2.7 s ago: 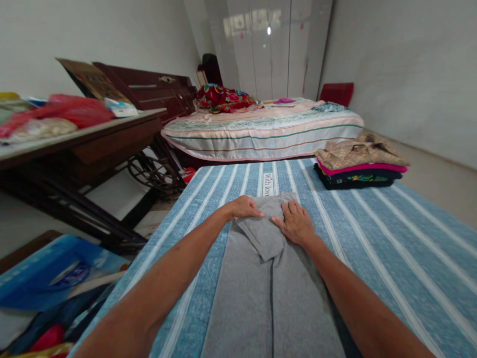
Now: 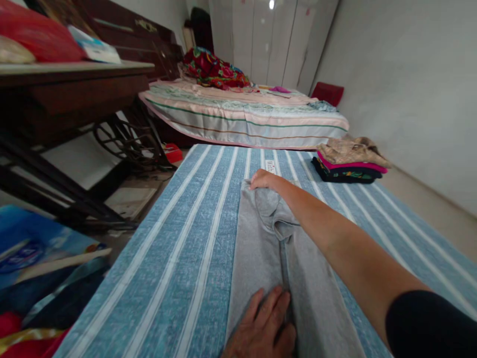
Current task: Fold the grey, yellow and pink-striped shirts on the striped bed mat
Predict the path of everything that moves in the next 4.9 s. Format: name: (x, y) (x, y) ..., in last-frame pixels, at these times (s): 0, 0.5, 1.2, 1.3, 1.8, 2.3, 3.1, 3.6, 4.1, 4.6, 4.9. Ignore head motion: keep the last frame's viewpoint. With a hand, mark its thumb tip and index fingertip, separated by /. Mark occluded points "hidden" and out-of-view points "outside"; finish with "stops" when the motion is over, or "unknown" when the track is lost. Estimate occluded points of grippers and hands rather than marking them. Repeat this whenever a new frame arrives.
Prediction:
grey T-shirt: (279, 283) (274, 268) (279, 268) (279, 268) (280, 274) (279, 273) (277, 263) (278, 263) (277, 265) (278, 261) (279, 266)
right hand: (250, 190)/(253, 187) (259, 185)/(261, 183) (320, 208)/(319, 214) (321, 213)/(318, 217) (299, 249)/(297, 226) (299, 249)/(298, 226) (298, 249)/(297, 226) (299, 247)/(297, 225) (284, 230)/(281, 231) (287, 237)/(282, 238) (289, 239)/(278, 234)

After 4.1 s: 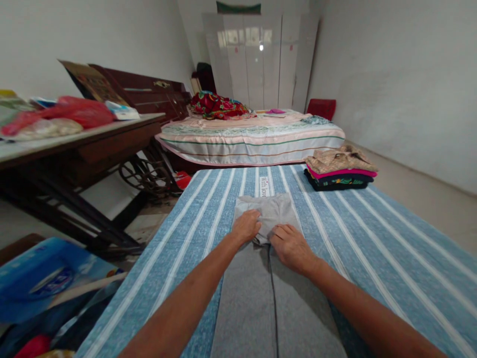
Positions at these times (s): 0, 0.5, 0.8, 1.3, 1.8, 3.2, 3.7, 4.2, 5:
grey T-shirt: (268, 278) (270, 274) (272, 280) (277, 298) (280, 300) outside (263, 338) (264, 246) (265, 244)
left hand: (259, 224)/(260, 220) (270, 221)/(267, 212) (273, 223)/(268, 211) outside outside outside outside unknown
right hand: (273, 242)/(271, 244) (276, 250)/(273, 251) (278, 252)/(268, 247) outside outside outside outside (272, 200)/(271, 200) (276, 197)/(276, 194)

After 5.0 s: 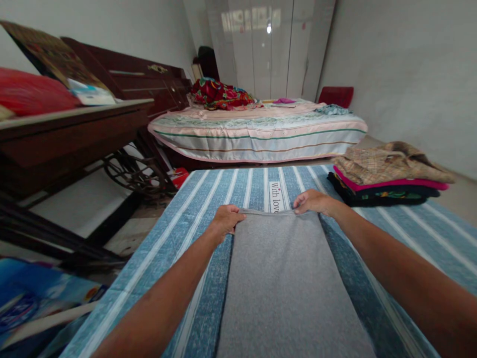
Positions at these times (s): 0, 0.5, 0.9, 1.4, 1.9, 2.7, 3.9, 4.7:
grey T-shirt: (282, 280) (282, 279) (287, 286) (285, 288) (285, 288) (279, 272) (278, 233) (272, 233)
left hand: (247, 216)/(244, 216) (243, 218)/(242, 208) (287, 253)/(281, 230) (277, 254)/(271, 231) (291, 293)/(298, 263) (327, 295)/(333, 275) (244, 232)/(247, 226) (244, 219)/(243, 209)
right hand: (297, 213)/(296, 208) (296, 210)/(296, 206) (288, 222)/(285, 211) (291, 250)/(293, 224) outside/(293, 331) (326, 356)/(306, 337) (293, 208)/(298, 206) (297, 211)/(296, 205)

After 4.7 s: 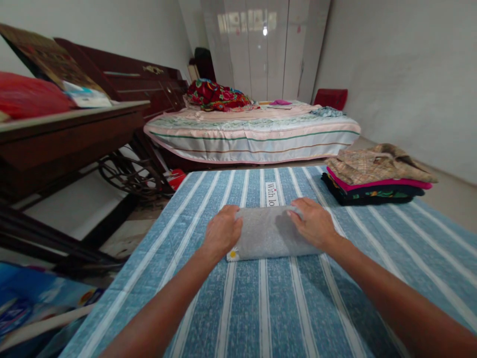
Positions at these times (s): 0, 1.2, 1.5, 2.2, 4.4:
grey T-shirt: (268, 233) (267, 222) (286, 325) outside outside
left hand: (241, 220)/(240, 211) (245, 244)/(259, 232) (223, 317)/(237, 299) outside outside
right hand: (292, 212)/(290, 205) (309, 223)/(298, 226) (359, 282)/(333, 267) outside/(341, 312) (232, 355)/(214, 341)

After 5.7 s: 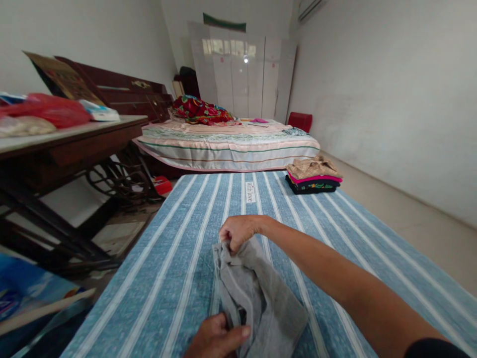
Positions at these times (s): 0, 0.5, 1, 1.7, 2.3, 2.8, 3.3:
grey T-shirt: (259, 298) (263, 290) (263, 311) (265, 303) (262, 306) stops
right hand: (233, 253)/(230, 248) (259, 232)/(261, 226) (291, 254)/(297, 250) (298, 266)/(290, 251) (293, 260)/(294, 258) stops

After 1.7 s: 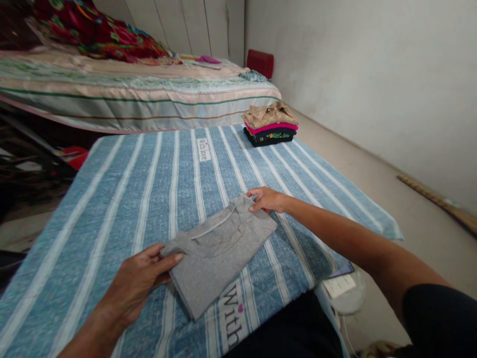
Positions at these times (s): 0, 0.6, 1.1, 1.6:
left hand: (187, 255)/(183, 247) (190, 270)/(191, 263) (184, 269)/(188, 266) (192, 279)/(188, 267)

